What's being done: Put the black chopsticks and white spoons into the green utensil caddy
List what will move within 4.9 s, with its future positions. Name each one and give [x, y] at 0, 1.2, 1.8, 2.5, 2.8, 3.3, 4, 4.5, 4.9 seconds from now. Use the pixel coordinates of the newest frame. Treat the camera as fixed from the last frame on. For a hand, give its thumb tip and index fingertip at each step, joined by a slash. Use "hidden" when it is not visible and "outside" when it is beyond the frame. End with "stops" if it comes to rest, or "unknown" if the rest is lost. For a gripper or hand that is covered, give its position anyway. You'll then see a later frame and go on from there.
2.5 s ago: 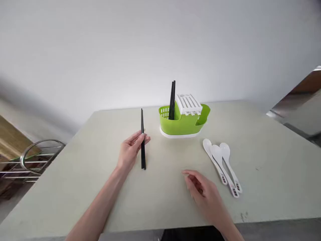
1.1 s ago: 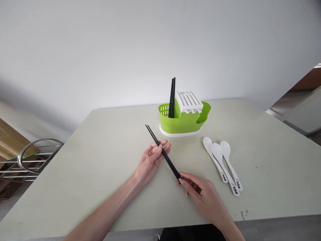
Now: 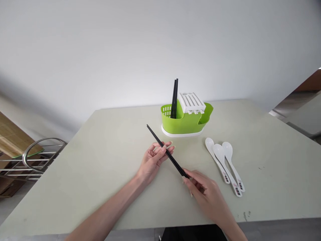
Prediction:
pair of black chopsticks: [168, 153] [168, 148] [167, 149] [173, 144] [152, 78] [164, 99] [168, 98] hidden hidden
left hand: [166, 148]/[162, 147] [168, 146]/[160, 146] [163, 142]/[161, 142] [172, 133]/[165, 135] [154, 66]/[146, 73] [169, 95]/[161, 95] [173, 95]/[166, 97] [138, 124]/[144, 132] [138, 138]/[146, 148]
right hand: [185, 178]/[179, 170] [197, 170]/[189, 168] [196, 173]/[187, 171] [197, 171]/[187, 171] [194, 173]/[188, 165] [191, 176]/[185, 167] [188, 177]/[183, 168] [188, 178]/[181, 173] [216, 174]/[206, 168]

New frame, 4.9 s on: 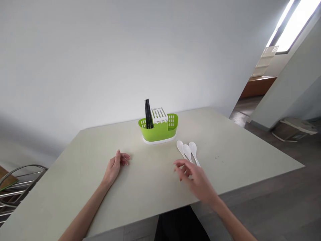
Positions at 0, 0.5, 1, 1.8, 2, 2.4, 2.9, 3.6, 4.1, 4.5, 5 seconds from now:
white plastic spoon: [195, 156] [195, 156] [198, 159] [195, 178] [190, 188] [150, 146] [130, 115] [140, 124] stops
white plastic spoon: [189, 156] [189, 156] [189, 156] [189, 156] [189, 156] [189, 156] [189, 156] [189, 156] [189, 156] [189, 156] [195, 161]
left hand: [120, 151]/[130, 159] [122, 151]/[131, 160] [124, 151]/[131, 160] [159, 158]/[162, 157] [174, 163]/[178, 167] [136, 139]/[137, 143] [122, 113]/[123, 114] [131, 121]/[138, 120] [128, 124]/[133, 115] [119, 154]/[120, 153] [115, 158]/[117, 157]
right hand: [177, 168]/[174, 166] [195, 147]/[197, 144] [196, 149]/[198, 150] [183, 158]/[184, 163] [175, 169]/[175, 171] [195, 166]/[188, 158] [210, 151]/[207, 149] [208, 150]/[206, 150] [208, 152]/[206, 152] [197, 150]/[196, 147] [189, 145]/[191, 150]

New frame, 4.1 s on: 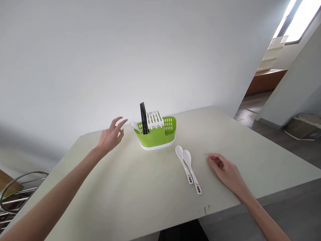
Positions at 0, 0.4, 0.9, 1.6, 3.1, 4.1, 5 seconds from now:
white plastic spoon: [192, 171] [192, 171] [192, 173] [122, 129] [133, 128] [133, 128] hidden
white plastic spoon: [184, 164] [184, 164] [184, 164] [184, 164] [184, 164] [140, 146] [133, 130]
left hand: [122, 130]/[127, 121] [114, 162]/[116, 161] [111, 167]/[114, 165] [111, 169]/[115, 168] [112, 168]/[115, 167] [113, 168]/[115, 167] [112, 171]/[116, 171]
right hand: [210, 159]/[208, 158] [197, 157]/[196, 153] [188, 152]/[191, 156] [133, 115]/[135, 115] [183, 148]/[181, 144] [138, 135]/[141, 135] [141, 136]/[138, 135]

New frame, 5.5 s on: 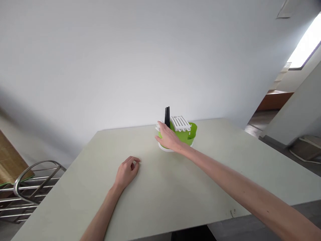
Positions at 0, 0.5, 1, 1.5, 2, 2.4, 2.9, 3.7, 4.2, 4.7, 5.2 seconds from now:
bundle of black chopsticks: [167, 119] [167, 119] [167, 119] [167, 119] [167, 119] [167, 119] [167, 119] [206, 114] stops
white plastic spoon: [160, 127] [161, 126] [163, 125] [167, 124] [167, 124] [167, 124] [167, 124] hidden hidden hidden hidden
green utensil caddy: [177, 137] [177, 137] [177, 137] [177, 137] [177, 137] [177, 137] [183, 135] [215, 128] stops
left hand: [137, 163]/[139, 164] [138, 162]/[139, 162] [138, 162]/[139, 162] [138, 162]/[139, 162] [142, 157]/[140, 157] [151, 149]/[148, 151] [153, 150]/[151, 152] [150, 151]/[148, 153] [152, 151]/[149, 154] [154, 151]/[152, 154] [155, 152]/[152, 155]
right hand: [158, 136]/[157, 123] [160, 133]/[158, 126] [166, 133]/[161, 126] [186, 151]/[178, 146] [205, 145]/[203, 147] [197, 149]/[193, 136] [203, 147]/[194, 137] [231, 144]/[227, 130] [214, 153]/[214, 147] [190, 150]/[190, 143] [193, 149]/[192, 143]

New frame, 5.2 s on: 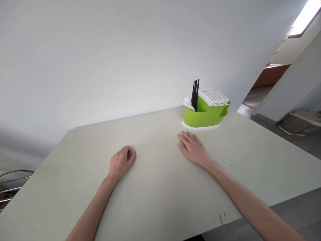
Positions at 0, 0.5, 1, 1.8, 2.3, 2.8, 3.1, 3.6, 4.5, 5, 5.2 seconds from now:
green utensil caddy: [205, 114] [205, 114] [205, 114] [205, 114] [205, 114] [205, 114] [205, 114] [205, 114] [204, 116] [202, 119] [202, 121]

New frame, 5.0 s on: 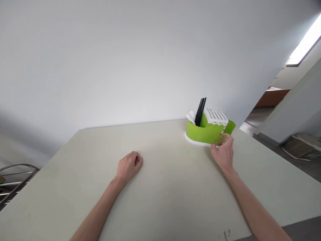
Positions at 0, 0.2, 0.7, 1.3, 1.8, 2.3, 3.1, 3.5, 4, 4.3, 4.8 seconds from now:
bundle of black chopsticks: [200, 113] [200, 114] [187, 115] [156, 121] [155, 121] [155, 121] [151, 120] [148, 120] [145, 124] [138, 121] [125, 115]
green utensil caddy: [209, 132] [209, 134] [196, 135] [167, 138] stops
left hand: [140, 158]/[138, 163] [140, 158]/[138, 163] [140, 158]/[138, 163] [140, 158]/[137, 163] [139, 156]/[136, 161] [132, 126]/[131, 129] [158, 104]/[154, 108] [147, 104]/[150, 110] [139, 106]/[142, 112] unknown
right hand: [213, 145]/[222, 134] [213, 145]/[220, 137] [203, 147]/[208, 139] [177, 150]/[178, 143] [176, 155]/[174, 148] [176, 156]/[174, 151] stops

